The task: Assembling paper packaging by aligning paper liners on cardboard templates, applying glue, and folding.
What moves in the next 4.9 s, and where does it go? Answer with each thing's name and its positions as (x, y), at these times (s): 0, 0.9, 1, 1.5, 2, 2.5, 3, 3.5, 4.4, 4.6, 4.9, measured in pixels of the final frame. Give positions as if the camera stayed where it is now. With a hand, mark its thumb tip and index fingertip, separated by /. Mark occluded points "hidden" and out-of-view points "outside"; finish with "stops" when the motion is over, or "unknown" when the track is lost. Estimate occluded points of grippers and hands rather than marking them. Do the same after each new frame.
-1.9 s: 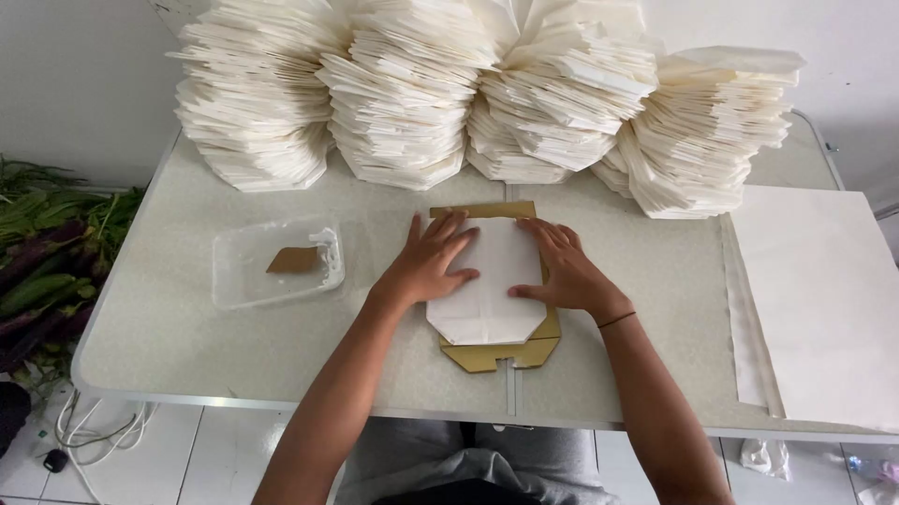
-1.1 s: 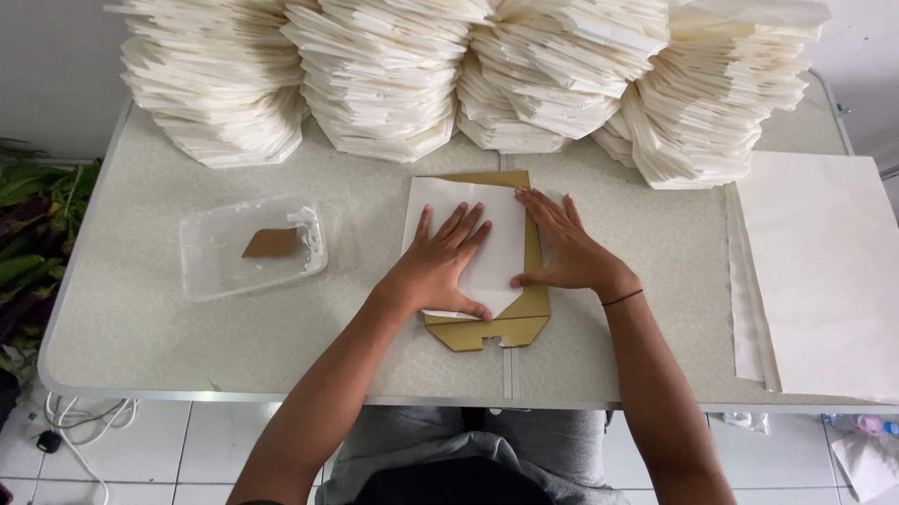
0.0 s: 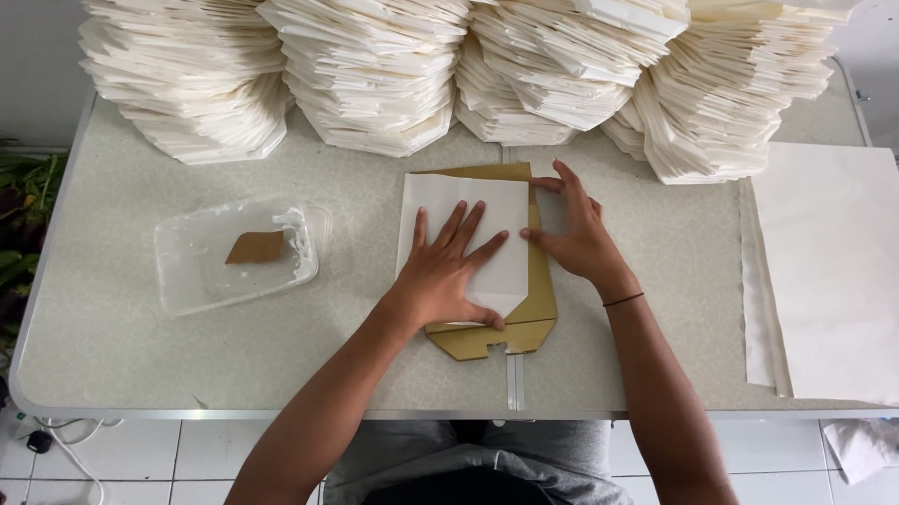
white paper liner with angled corners: (464, 248) (464, 248) (464, 248) (465, 249) (468, 253) (464, 251) (499, 254) (511, 257) (479, 257) stops
left hand: (509, 331)/(507, 234) (510, 329)/(507, 236) (508, 327)/(506, 235) (504, 327)/(527, 260) (498, 331)/(542, 280) (486, 310)/(504, 302) (449, 300)/(462, 313) (405, 227)/(419, 233) (478, 249)/(471, 196) (472, 260)/(472, 203) (481, 251)/(478, 202)
right hand: (521, 238)/(558, 162) (529, 186)/(580, 139) (531, 184)/(581, 140) (533, 189)/(565, 152) (543, 181)/(561, 154) (552, 173)/(558, 153) (590, 161)/(563, 155) (567, 173)/(555, 158) (533, 218)/(528, 177) (531, 216)/(525, 177) (523, 214)/(517, 178)

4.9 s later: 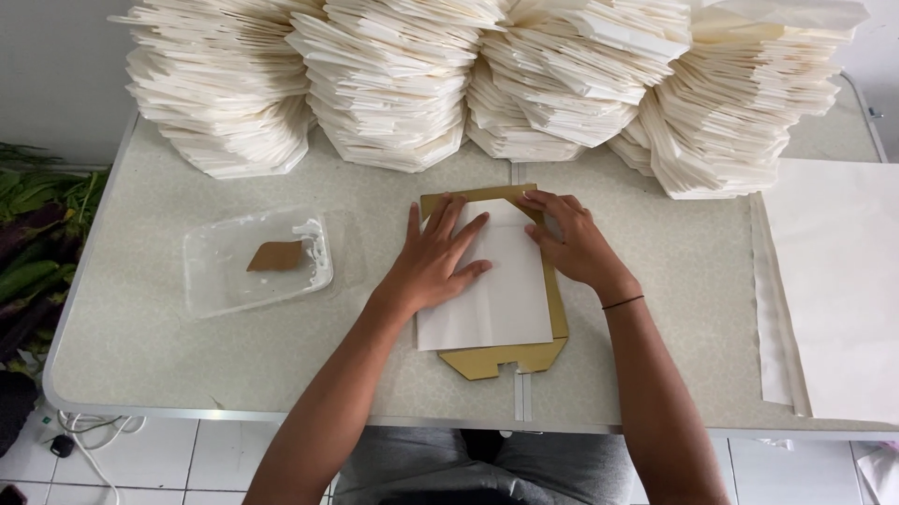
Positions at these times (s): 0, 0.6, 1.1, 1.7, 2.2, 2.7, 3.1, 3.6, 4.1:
white paper liner with angled corners: (483, 275) (472, 276) (467, 298) (468, 299) (467, 299) (465, 300) (460, 293) stops
left hand: (489, 263)/(487, 217) (481, 258)/(482, 214) (455, 230)/(476, 218) (493, 267)/(506, 237) (489, 263)/(490, 228) (494, 267)/(473, 221) (492, 266)/(475, 221) (486, 259)/(474, 214) (483, 257)/(473, 212)
right hand: (530, 228)/(525, 193) (536, 224)/(527, 193) (535, 227)/(528, 190) (527, 242)/(528, 184) (518, 243)/(534, 178) (497, 234)/(530, 175) (489, 226)/(527, 171) (517, 248)/(541, 171) (517, 296)/(529, 190)

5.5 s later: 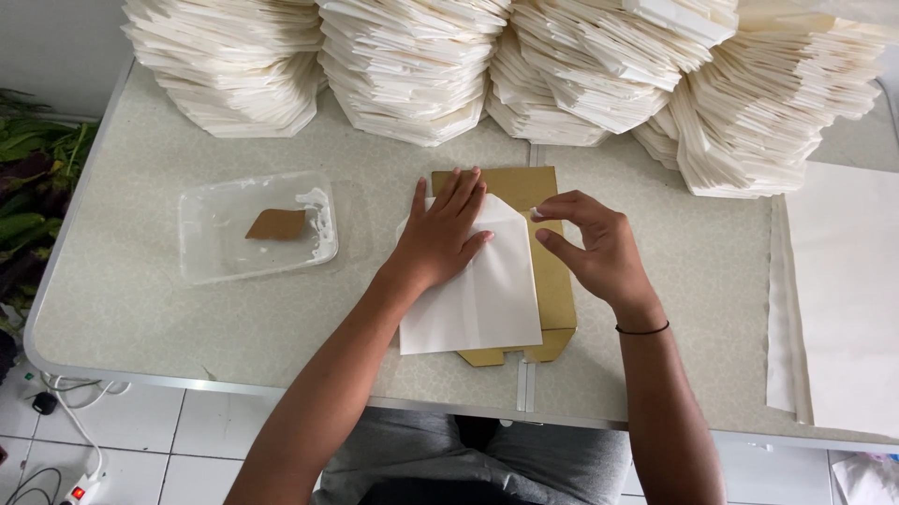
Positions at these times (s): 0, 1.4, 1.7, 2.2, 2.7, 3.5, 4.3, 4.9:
right hand: (538, 236)/(533, 212) (586, 222)/(585, 204) (586, 221)/(587, 210) (585, 216)/(586, 209) (587, 217)/(592, 208) (568, 234)/(584, 189) (565, 219)/(596, 170) (602, 189)/(605, 180)

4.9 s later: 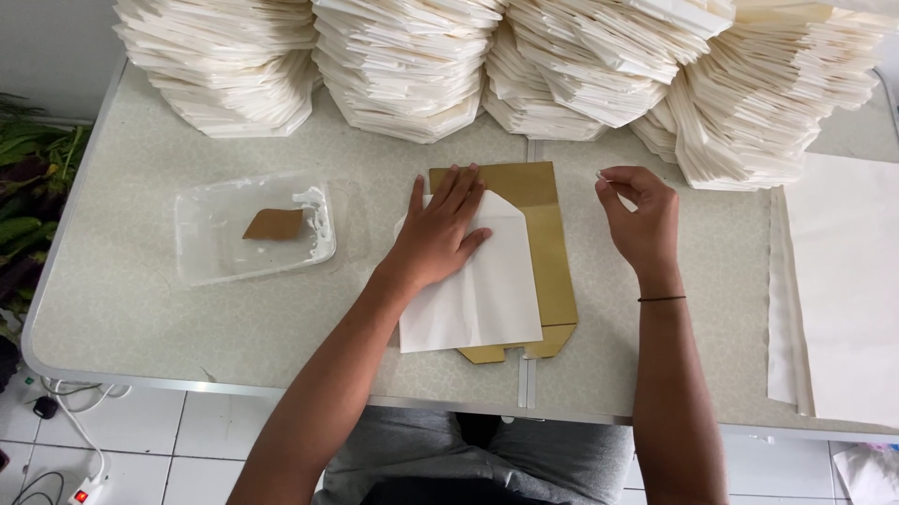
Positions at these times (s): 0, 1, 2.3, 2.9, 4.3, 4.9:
left hand: (488, 232)/(481, 185) (487, 231)/(482, 185) (489, 231)/(482, 185) (496, 228)/(498, 198) (495, 215)/(502, 207) (501, 215)/(502, 215)
right hand: (600, 185)/(603, 175) (594, 194)/(595, 181) (586, 206)/(628, 173) (533, 242)/(544, 203) (515, 253)/(511, 207) (512, 260)/(504, 213)

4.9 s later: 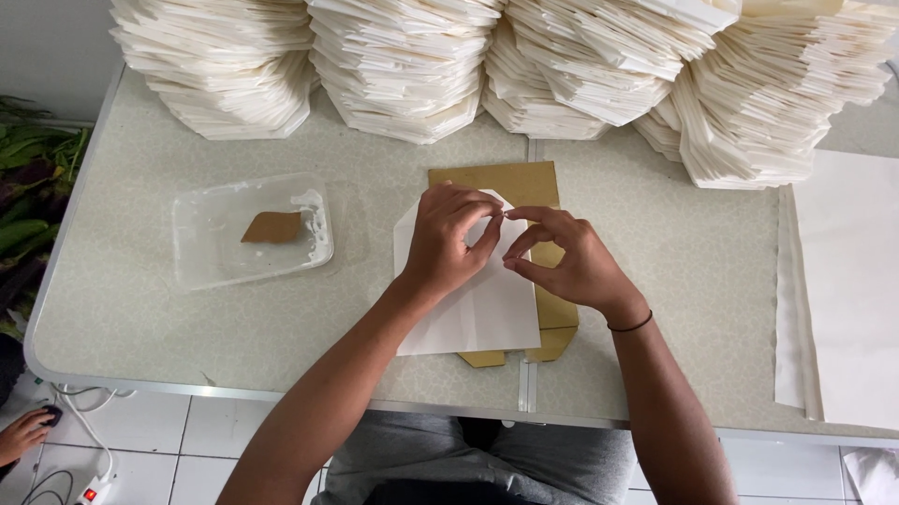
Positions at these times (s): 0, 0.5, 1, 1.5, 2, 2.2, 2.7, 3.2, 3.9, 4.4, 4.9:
left hand: (501, 216)/(502, 217) (487, 208)/(490, 208) (505, 220)/(510, 216) (499, 217)/(511, 210) (474, 201)/(485, 195) (474, 202)/(484, 197) (476, 203)/(487, 197) (474, 206)/(486, 200) stops
right hand: (512, 262)/(503, 214) (511, 265)/(499, 218) (518, 236)/(510, 194) (527, 228)/(536, 194) (612, 187)/(631, 153) (634, 178)/(658, 154) (557, 231)/(556, 196) (574, 276)/(552, 242) (561, 293)/(541, 251) (563, 288)/(545, 239) (562, 268)/(551, 230)

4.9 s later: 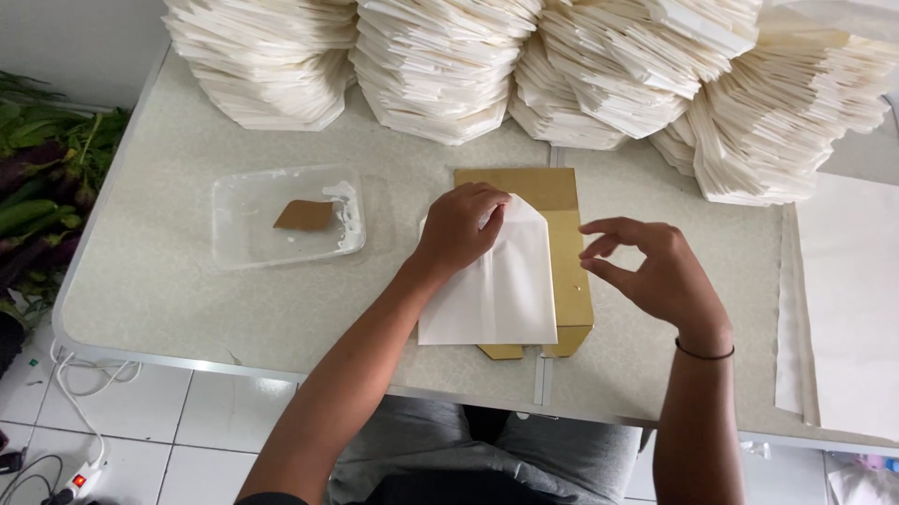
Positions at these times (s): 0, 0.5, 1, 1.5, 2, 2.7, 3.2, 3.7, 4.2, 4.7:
white paper liner with angled corners: (487, 269) (487, 269) (487, 269) (487, 269) (487, 269) (487, 269) (487, 269) (492, 281) (494, 281) (513, 283)
left hand: (498, 210)/(506, 204) (499, 211)/(509, 206) (502, 210)/(510, 206) (501, 211)/(509, 209) (503, 214)/(510, 210) (507, 215)/(513, 209) (511, 214)/(517, 209) (499, 214)/(502, 198) (488, 198)/(496, 182) (491, 192)/(507, 180)
right hand: (587, 268)/(579, 231) (581, 297)/(572, 278) (589, 296)/(599, 251) (599, 317)/(572, 272) (589, 306)/(596, 257) (316, 212)/(274, 157) (333, 179)/(295, 139) (514, 216)/(530, 170) (552, 225)/(574, 177) (615, 202)/(597, 182)

